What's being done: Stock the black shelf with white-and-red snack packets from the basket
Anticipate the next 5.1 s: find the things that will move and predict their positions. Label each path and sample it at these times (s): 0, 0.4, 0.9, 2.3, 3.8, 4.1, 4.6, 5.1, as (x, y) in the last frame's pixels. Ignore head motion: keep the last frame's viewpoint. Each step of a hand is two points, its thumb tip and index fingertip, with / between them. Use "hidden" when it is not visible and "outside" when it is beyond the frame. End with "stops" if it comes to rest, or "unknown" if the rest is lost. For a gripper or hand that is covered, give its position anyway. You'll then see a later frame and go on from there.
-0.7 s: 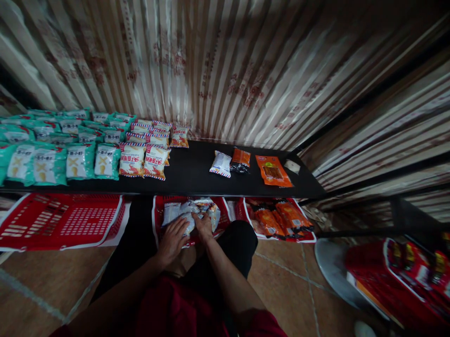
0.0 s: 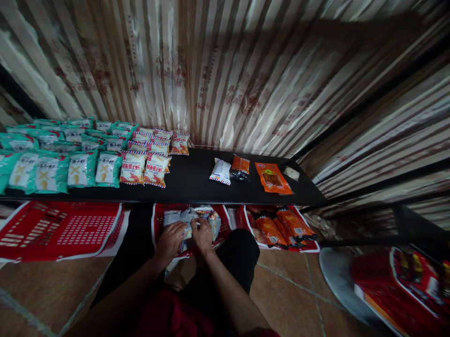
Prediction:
white-and-red snack packet with striped edges: (186, 230) (185, 233) (183, 233) (187, 224) (188, 197) (187, 190) (186, 178) (188, 171)
left hand: (184, 234)/(189, 227) (186, 231)/(191, 227) (185, 224)/(186, 225) (186, 220)/(187, 216) (181, 194)/(182, 191) (180, 189)/(183, 190) (179, 177)/(183, 179) (181, 177)/(179, 172)
right hand: (194, 220)/(193, 221) (191, 224)/(182, 226) (186, 228)/(184, 226) (199, 211)/(191, 216) (194, 194)/(190, 199) (193, 187)/(191, 192) (190, 181)/(189, 182) (191, 176)/(190, 178)

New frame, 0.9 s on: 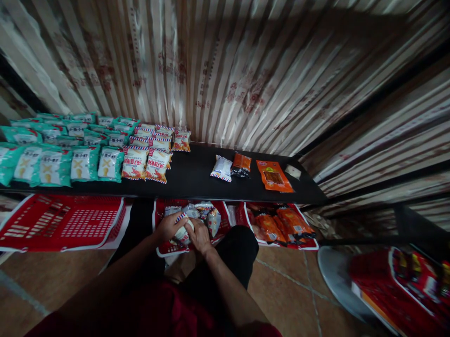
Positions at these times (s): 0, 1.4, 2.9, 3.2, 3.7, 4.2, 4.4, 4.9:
white-and-red snack packet with striped edges: (184, 227) (187, 219) (189, 193) (188, 186) (187, 174) (189, 168) (189, 165) (189, 158)
left hand: (186, 219)/(186, 221) (187, 216)/(188, 211) (182, 190)/(184, 187) (182, 185)/(184, 186) (181, 173)/(184, 176) (182, 173)/(181, 168) (184, 176)/(181, 168) (186, 175)/(183, 164)
right hand: (186, 223)/(184, 221) (200, 207)/(192, 212) (195, 190)/(191, 195) (194, 183)/(192, 189) (192, 177)/(190, 179) (192, 172)/(192, 175) (192, 169)/(192, 172) (191, 161)/(191, 164)

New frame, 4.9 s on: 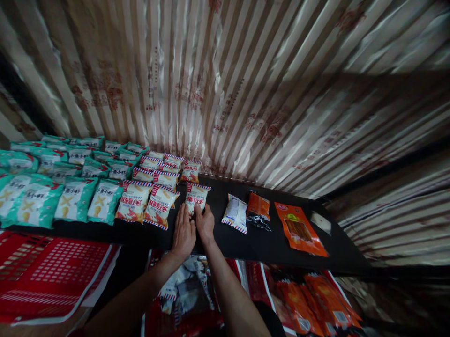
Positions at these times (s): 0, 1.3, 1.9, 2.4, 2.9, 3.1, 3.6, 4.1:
white-and-red snack packet with striped edges: (196, 198) (193, 178) (190, 179) (189, 179) (187, 184) stops
left hand: (191, 221)/(188, 206) (188, 201)/(189, 188) (189, 202)/(190, 188) (191, 204)/(191, 192) (194, 225)/(196, 212) (197, 241)/(200, 228) (201, 290)/(207, 272) (203, 301)/(210, 285)
right hand: (198, 204)/(198, 206) (194, 184)/(194, 185) (195, 185)/(198, 179) (197, 189)/(200, 184) (200, 208)/(198, 202) (203, 223)/(199, 215) (209, 271)/(201, 258) (223, 281)/(224, 268)

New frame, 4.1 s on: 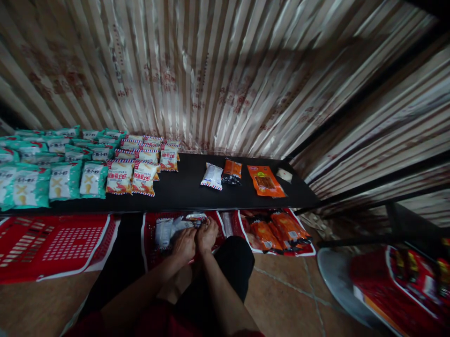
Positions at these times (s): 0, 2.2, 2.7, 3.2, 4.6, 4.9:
left hand: (191, 240)/(197, 231) (159, 235)/(160, 235) (155, 234)/(158, 233) (168, 237)/(167, 232) (162, 244)/(160, 239) (159, 243)/(155, 237)
right hand: (206, 225)/(207, 218) (178, 249)/(180, 228) (177, 233)/(179, 234) (177, 231)/(182, 234) unknown

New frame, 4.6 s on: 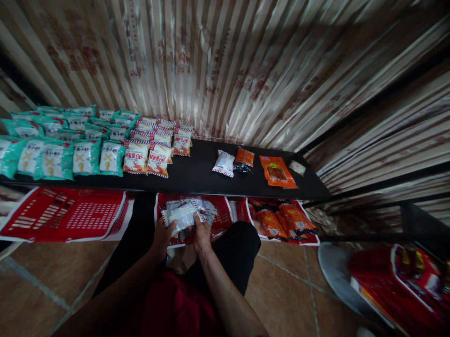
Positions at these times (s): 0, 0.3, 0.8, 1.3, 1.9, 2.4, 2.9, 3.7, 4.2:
left hand: (176, 222)/(173, 218) (173, 221)/(169, 216) (173, 224)/(174, 216) (173, 225)/(178, 218) (179, 220)/(180, 211) (179, 221)/(181, 209) (177, 217)/(180, 208) (184, 230)/(181, 211) (181, 227)/(183, 218)

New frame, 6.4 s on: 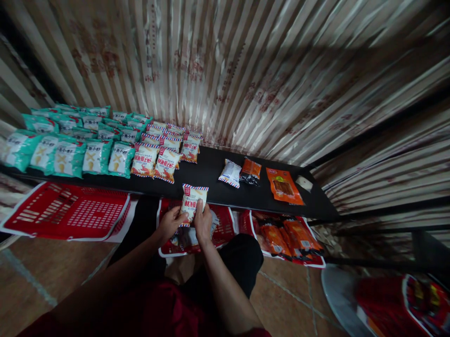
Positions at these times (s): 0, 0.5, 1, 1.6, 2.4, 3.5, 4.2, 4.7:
white-and-red snack packet with striped edges: (193, 203) (193, 191) (196, 180) (198, 170) (199, 159) (192, 153) (192, 153) (191, 156)
left hand: (191, 215)/(189, 208) (188, 200)/(188, 197) (189, 189)/(188, 186) (187, 187)/(187, 177) (191, 181)/(192, 168) (188, 178)/(189, 163) (190, 181)/(192, 167) (195, 200)/(200, 188)
right hand: (202, 201)/(196, 205) (203, 194)/(197, 196) (201, 185)/(199, 185) (202, 173)/(200, 176) (201, 162)/(202, 163) (195, 157)/(194, 158) (198, 161)/(200, 159) (204, 181)/(200, 179)

